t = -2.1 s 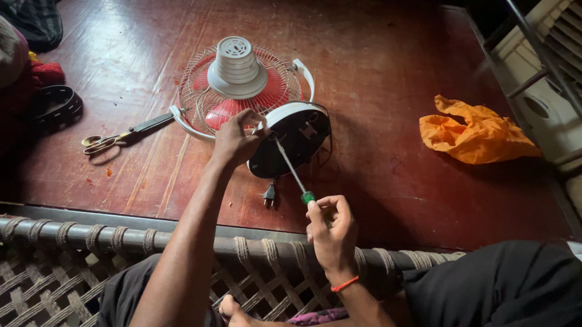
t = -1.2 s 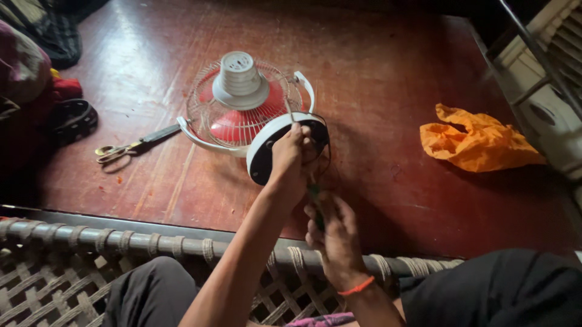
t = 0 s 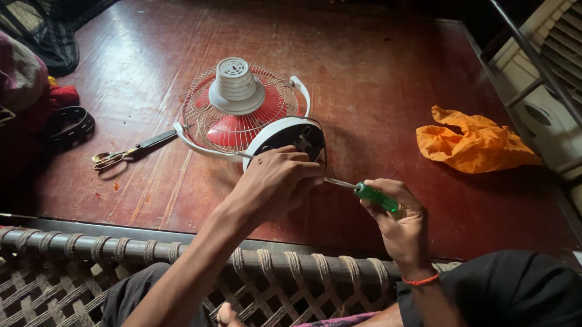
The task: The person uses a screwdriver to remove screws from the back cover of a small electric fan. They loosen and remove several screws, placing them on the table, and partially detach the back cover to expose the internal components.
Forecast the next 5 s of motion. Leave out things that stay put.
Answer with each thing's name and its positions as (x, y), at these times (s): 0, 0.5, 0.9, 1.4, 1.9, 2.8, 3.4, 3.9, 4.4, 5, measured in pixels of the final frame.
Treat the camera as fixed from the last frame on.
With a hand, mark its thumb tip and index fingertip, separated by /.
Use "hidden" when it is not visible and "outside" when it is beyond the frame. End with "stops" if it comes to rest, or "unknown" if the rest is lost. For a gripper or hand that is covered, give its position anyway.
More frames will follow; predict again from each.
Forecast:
green-handled screwdriver: (350, 186) (343, 187) (338, 189) (321, 201) (308, 197) (300, 195) (300, 196) (301, 196) (289, 186) (297, 190)
left hand: (315, 183)/(318, 179) (320, 188)/(325, 184) (324, 195)/(331, 186) (302, 166)/(309, 159) (261, 151)/(265, 131) (260, 152)/(263, 133) stops
right hand: (363, 202)/(366, 187) (357, 201)/(358, 187) (346, 198)/(349, 185) (331, 214)/(335, 200) (316, 211)/(320, 197) (305, 209)/(309, 194) (306, 209)/(311, 195) (310, 204)/(306, 202) (292, 207)/(295, 195) (306, 204)/(301, 199)

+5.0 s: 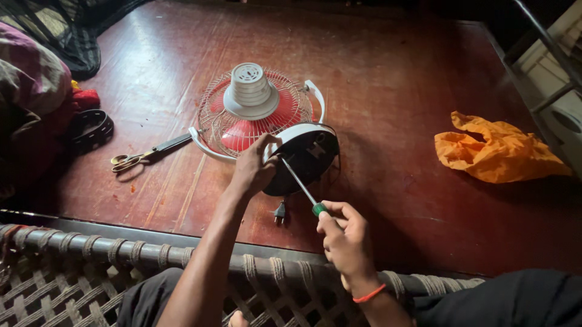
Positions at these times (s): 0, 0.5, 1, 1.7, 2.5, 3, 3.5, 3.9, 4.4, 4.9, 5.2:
right hand: (322, 216)/(316, 210) (322, 226)/(320, 204) (319, 229)/(316, 211) (324, 228)/(325, 217) (321, 223)/(332, 214) (319, 231)/(329, 223) (326, 229)/(327, 224) (345, 220)/(334, 220) (325, 227)/(337, 224) (322, 236)/(330, 230) (329, 228)/(326, 232)

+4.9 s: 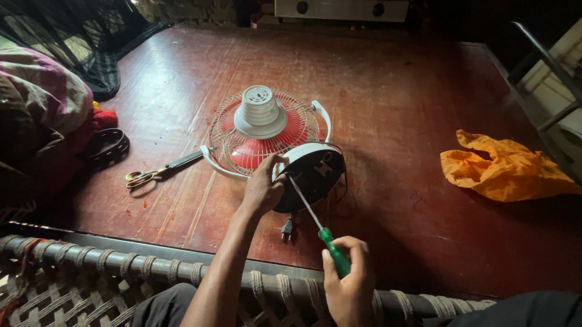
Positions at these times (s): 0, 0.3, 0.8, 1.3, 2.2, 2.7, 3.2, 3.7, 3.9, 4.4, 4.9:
left hand: (284, 176)/(282, 161) (284, 176)/(282, 160) (285, 175)/(283, 160) (284, 177)/(283, 160) (285, 178)/(281, 162) (282, 179)/(285, 183) (291, 181)/(299, 184) stops
right hand: (328, 251)/(336, 245) (336, 243)/(333, 247) (339, 241)/(331, 245) (341, 239)/(337, 237) (326, 249)/(332, 241) (328, 252)/(334, 244) (329, 249)/(331, 243) (328, 249)/(331, 244) (328, 249)/(331, 244) (329, 250)/(330, 245) (323, 250)/(329, 245)

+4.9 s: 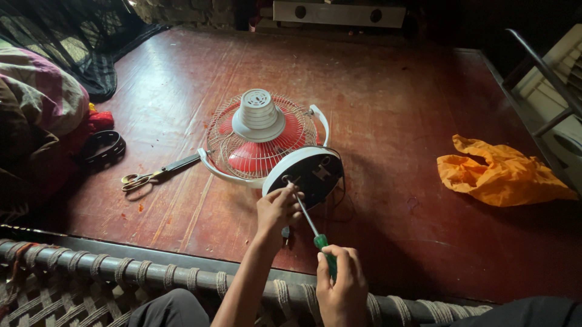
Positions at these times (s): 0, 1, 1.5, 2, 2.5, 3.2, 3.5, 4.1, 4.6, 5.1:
green-handled screwdriver: (316, 233) (308, 233) (307, 234) (308, 233) (306, 236) (308, 237) (307, 236) (300, 237) stops
left hand: (291, 185)/(298, 189) (297, 198)/(308, 199) (299, 203)/(304, 203) (303, 205)/(308, 211) (294, 204)/(303, 205) (297, 203)/(308, 203) (296, 206)/(302, 206) (289, 202)/(296, 203) (290, 200)/(297, 201) (290, 200)/(295, 197)
right hand: (321, 255)/(327, 250) (329, 258)/(323, 250) (321, 259)/(318, 248) (311, 261)/(325, 248) (312, 270)/(319, 254) (319, 272)/(321, 260) (317, 270)/(319, 258) (309, 266)/(313, 252) stops

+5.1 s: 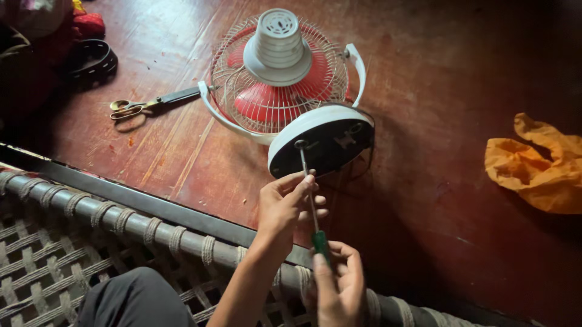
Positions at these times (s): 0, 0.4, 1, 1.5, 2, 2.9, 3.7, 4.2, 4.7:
green-handled screwdriver: (316, 225) (317, 227) (320, 222) (327, 218) (340, 212) (378, 176) (392, 212) (399, 213) (394, 214)
left hand: (311, 178)/(315, 174) (313, 181)/(315, 177) (309, 165)/(313, 167) (308, 159)/(316, 160) (311, 156)/(321, 157) (322, 147)/(328, 151) (304, 176)/(306, 175) (317, 210)/(310, 205) (382, 218)/(374, 211)
right hand: (318, 256)/(324, 243) (317, 260)/(328, 248) (319, 258)/(331, 248) (329, 251)/(341, 238) (348, 236)/(353, 222) (399, 193)/(401, 172) (405, 226)/(404, 218) (414, 226)/(413, 221) (407, 225)/(409, 219)

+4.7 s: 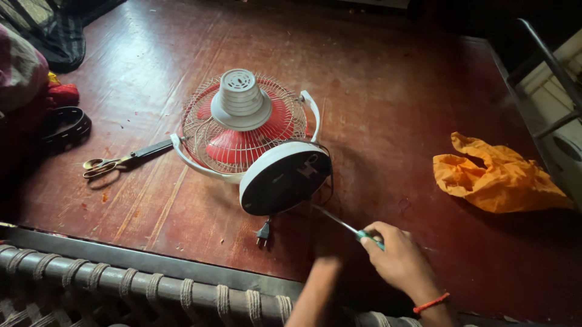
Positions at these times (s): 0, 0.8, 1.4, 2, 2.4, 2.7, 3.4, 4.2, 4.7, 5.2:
green-handled screwdriver: (352, 229) (332, 235) (355, 219) (349, 211) (348, 208) (346, 209) (349, 208) (352, 206) (363, 202) (360, 202)
left hand: (350, 236)/(342, 231) (305, 246)/(293, 243) (318, 176)/(325, 179) (315, 173)/(323, 175) (315, 171)/(322, 173) (320, 171)/(323, 176) (307, 165)/(312, 146) (312, 171)/(325, 159) (316, 169)/(320, 159) (316, 168)/(319, 158)
right hand: (364, 237)/(366, 232) (344, 244)/(345, 236) (366, 234)/(367, 225) (359, 224)/(361, 215) (355, 226)/(361, 211) (355, 224)/(354, 210) (357, 220)/(352, 209) (375, 217)/(364, 214) (381, 225)/(384, 216) (393, 221)/(394, 214)

